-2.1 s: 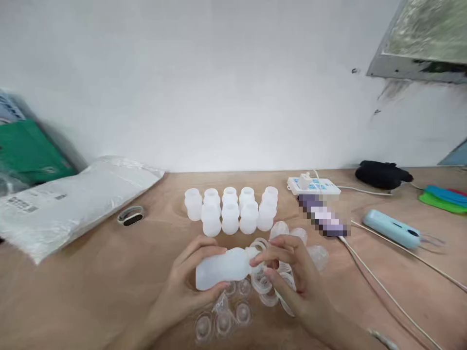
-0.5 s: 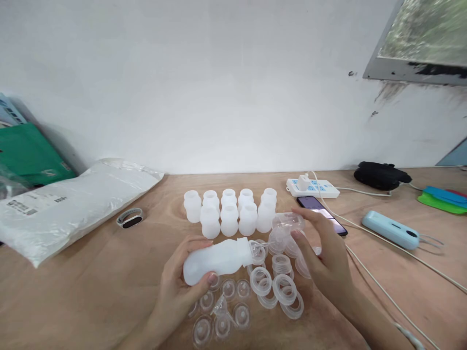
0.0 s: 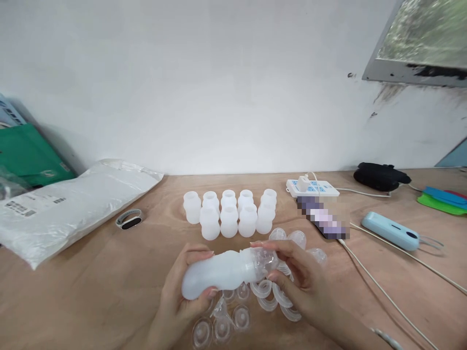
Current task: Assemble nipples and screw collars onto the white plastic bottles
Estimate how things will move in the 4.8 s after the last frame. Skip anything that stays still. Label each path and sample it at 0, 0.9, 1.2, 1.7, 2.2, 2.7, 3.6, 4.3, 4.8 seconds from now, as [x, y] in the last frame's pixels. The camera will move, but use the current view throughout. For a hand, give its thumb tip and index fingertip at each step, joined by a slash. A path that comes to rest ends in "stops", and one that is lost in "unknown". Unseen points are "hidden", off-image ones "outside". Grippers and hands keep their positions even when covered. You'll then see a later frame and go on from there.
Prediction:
white plastic bottle: [213, 274] [180, 226] [186, 224] [190, 224] stops
translucent screw collar: [248, 264] [169, 212] [180, 216] [187, 214] stops
clear silicone nipple: [263, 261] [161, 201] hidden hidden hidden hidden hidden hidden hidden
clear dome cap: [265, 261] [159, 202] [176, 209] [185, 206] stops
clear silicone nipple: hidden [212, 282] [212, 282] [212, 282] [212, 282] [216, 260] [242, 283] [246, 297] [245, 307]
translucent screw collar: hidden [255, 255] [255, 255] [255, 255] [255, 256] [247, 262] [236, 284] [238, 298] [233, 307]
left hand: [216, 280]/[212, 259] [189, 232]/[189, 223] [196, 229]/[190, 222] [193, 229]/[186, 217] [208, 276]/[225, 270] [219, 265]/[221, 257] [244, 314]/[244, 258] [255, 333]/[244, 290] [244, 348]/[224, 299]
right hand: [267, 271]/[261, 249] [277, 258]/[274, 235] [276, 251]/[270, 240] [267, 255]/[252, 256] [262, 256]/[254, 261] [265, 270]/[251, 272] [253, 290]/[245, 290] [260, 288]/[254, 298] [259, 301]/[258, 315]

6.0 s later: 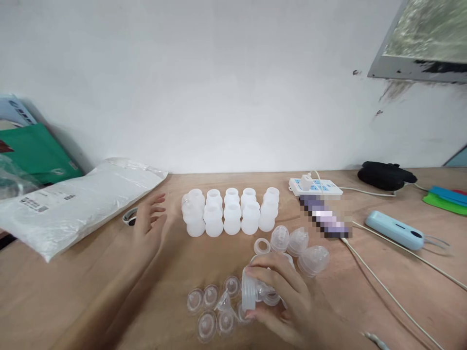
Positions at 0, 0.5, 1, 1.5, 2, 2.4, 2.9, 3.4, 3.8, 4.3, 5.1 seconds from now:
white plastic bottle: [197, 197] [180, 201] [157, 209] [213, 254] [220, 273] [222, 286] [222, 285] [224, 285] [225, 284] [226, 262] [215, 251]
clear silicone nipple: [263, 291] [256, 287] [262, 283] [263, 274] [259, 274] [263, 283] [262, 281] [263, 283] [262, 285] [272, 273] [263, 241]
translucent screw collar: [250, 290] [243, 285] [248, 280] [250, 268] [248, 272] [248, 284] [248, 283] [249, 283] [250, 285] [259, 269] [249, 243]
left hand: [166, 212]/[165, 196] [180, 215]/[180, 203] [156, 203]/[135, 200] [222, 265]/[225, 245] [237, 299]/[238, 265] [243, 309]/[241, 282] [241, 304]/[244, 282] [238, 304]/[240, 285] [237, 315]/[239, 278] [215, 253]/[223, 247] [204, 257]/[205, 239]
right hand: [253, 310]/[248, 278] [249, 302]/[244, 274] [254, 299]/[249, 269] [258, 278]/[249, 259] [261, 275]/[244, 267] [253, 293]/[253, 261] [253, 289]/[251, 259] [256, 292]/[250, 268] [255, 296]/[253, 279] [261, 277]/[260, 263] [276, 238]/[273, 227]

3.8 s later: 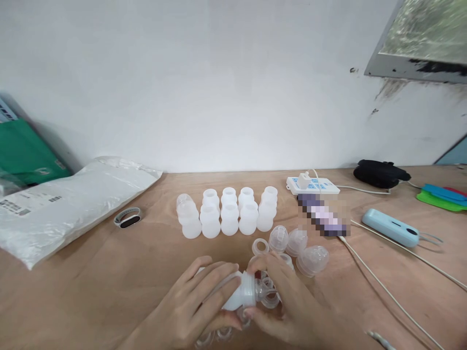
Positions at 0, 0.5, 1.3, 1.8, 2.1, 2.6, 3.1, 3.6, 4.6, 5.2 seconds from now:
white plastic bottle: [190, 223] [190, 223] [190, 223] [190, 223] [190, 223] [190, 223] [190, 223] [190, 214] [191, 202] [190, 201]
white plastic bottle: [223, 290] [224, 265] [212, 255] [207, 244] [224, 263] [228, 266] [219, 254] [189, 230] [191, 224] [189, 227]
translucent screw collar: [187, 211] [187, 211] [187, 211] [187, 211] [187, 211] [187, 211] [187, 211] [188, 205] [189, 196] [189, 195]
clear dome cap: [184, 202] [184, 202] [184, 202] [184, 202] [184, 202] [184, 202] [184, 202] [184, 202] [188, 189] [187, 189]
clear silicone nipple: [262, 289] [272, 276] [262, 242] [252, 226] [275, 253] [276, 253] [256, 247] hidden hidden hidden
translucent screw collar: [249, 290] [259, 272] [247, 245] [239, 231] [260, 255] [262, 255] [246, 249] [187, 214] stops
clear dome cap: [278, 238] [278, 238] [279, 237] [287, 235] [278, 252] [278, 252] [258, 247] [186, 204] [185, 207] [184, 208]
left hand: [236, 320]/[237, 281] [212, 256]/[220, 249] [201, 260]/[201, 241] [197, 247]/[196, 233] [217, 270]/[215, 247] [222, 283]/[217, 253] [221, 262]/[218, 241] [197, 232]/[181, 236] [200, 233]/[187, 226] [226, 294]/[213, 296]
right hand: [254, 300]/[252, 282] [260, 280]/[259, 266] [275, 238]/[271, 227] [290, 242]/[288, 225] [275, 264]/[273, 245] [273, 265]/[273, 246] [268, 266]/[264, 247] [272, 262]/[266, 251] [270, 259]/[262, 255] [258, 294]/[253, 278]

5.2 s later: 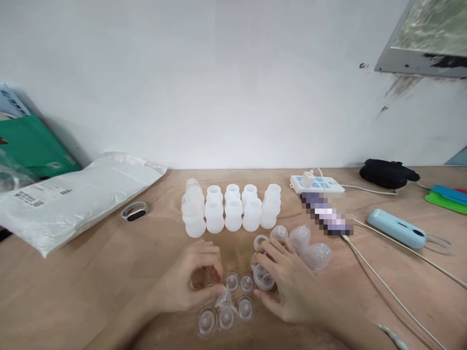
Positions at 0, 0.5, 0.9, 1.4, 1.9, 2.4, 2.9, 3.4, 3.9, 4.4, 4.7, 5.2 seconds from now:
white plastic bottle: [214, 217] [214, 217] [214, 217] [214, 217] [214, 217] [214, 217] [214, 217] [214, 217] [217, 238] [225, 244] [218, 256] [219, 266]
clear silicone nipple: [223, 298] [227, 264] [244, 285] [252, 282] [253, 286] [249, 300] [245, 296] [260, 290] [260, 293] [261, 293] [263, 275] [264, 265]
translucent screw collar: [263, 275] [262, 261] [251, 283] [245, 283] [245, 286] [239, 301] [232, 296] [248, 289] [247, 292] [248, 291] [251, 271] [254, 264]
left hand: [228, 287]/[216, 289] [226, 265]/[217, 276] [249, 292]/[244, 299] [253, 300]/[251, 302] [252, 312]/[240, 293] [242, 328]/[250, 291] [238, 325]/[246, 281] [223, 254]/[227, 230] [208, 243]/[222, 225] [210, 253]/[233, 241] [204, 260]/[227, 247] [225, 283]/[230, 254]
right hand: [260, 289]/[255, 273] [261, 268]/[256, 255] [250, 305]/[251, 281] [263, 283]/[254, 282] [265, 284]/[261, 295] [259, 295]/[259, 310] [262, 292]/[261, 303] [252, 299]/[246, 275] [254, 301]/[247, 278] [251, 304]/[247, 276] [255, 284]/[250, 260] [264, 270]/[252, 255]

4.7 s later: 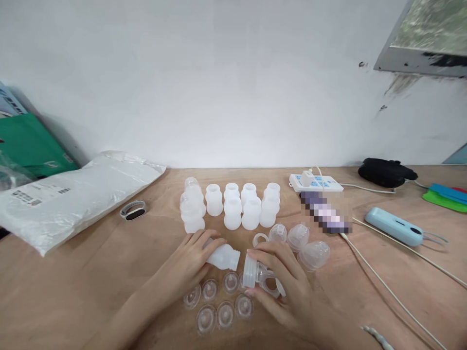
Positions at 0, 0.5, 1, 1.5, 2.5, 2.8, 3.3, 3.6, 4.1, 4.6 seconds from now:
white plastic bottle: [217, 255] [218, 264] [224, 270] [223, 275] [227, 267] [226, 265] [215, 256] [222, 270] [227, 291] [222, 288]
clear silicone nipple: [262, 272] [263, 263] [268, 262] [270, 264] [266, 255] [264, 251] [254, 233] [267, 249] [276, 268] [271, 266]
translucent screw collar: [250, 269] [252, 260] [257, 260] [256, 264] [256, 255] [253, 253] [243, 240] [253, 254] [257, 271] [248, 269]
clear dome cap: [278, 233] [278, 233] [278, 233] hidden hidden [276, 234] [284, 231] [268, 248] [275, 266] [269, 264]
left hand: [203, 258]/[227, 245] [224, 281]/[229, 252] [231, 286]/[238, 251] [225, 282]/[231, 257] [228, 268]/[232, 247] [225, 265]/[230, 245] [227, 262]/[224, 236] [232, 277]/[232, 247] [238, 300]/[239, 264] [236, 299]/[240, 264]
right hand: [254, 282]/[249, 258] [263, 268]/[251, 254] [257, 267]/[254, 245] [259, 289]/[263, 227] [267, 252]/[260, 233] [283, 233]/[277, 230] [297, 239]/[292, 213] [271, 265]/[266, 233] [250, 307]/[265, 251] [251, 306]/[262, 249]

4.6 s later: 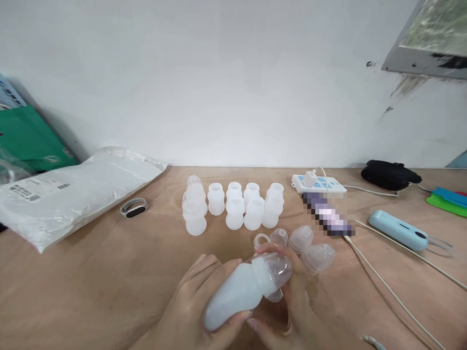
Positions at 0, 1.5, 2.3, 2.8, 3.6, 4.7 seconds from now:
white plastic bottle: [233, 296] [220, 237] [220, 218] stops
translucent screw collar: [263, 276] [218, 227] [220, 209] stops
clear dome cap: [278, 268] [215, 218] [214, 197] stops
clear silicone nipple: hidden [214, 291] [214, 291] [214, 291] [219, 274] [249, 284]
translucent screw collar: [263, 263] [263, 263] [263, 263] [263, 263] [259, 257] [245, 282]
left hand: [241, 302]/[245, 266] [221, 244]/[217, 242] [219, 250]/[224, 239] [220, 248]/[223, 232] [225, 275]/[227, 275] [251, 302]/[251, 273]
right hand: [255, 309]/[268, 251] [266, 285]/[259, 249] [269, 283]/[259, 253] [269, 273]/[257, 255] [267, 261]/[261, 269] [264, 283]/[248, 279]

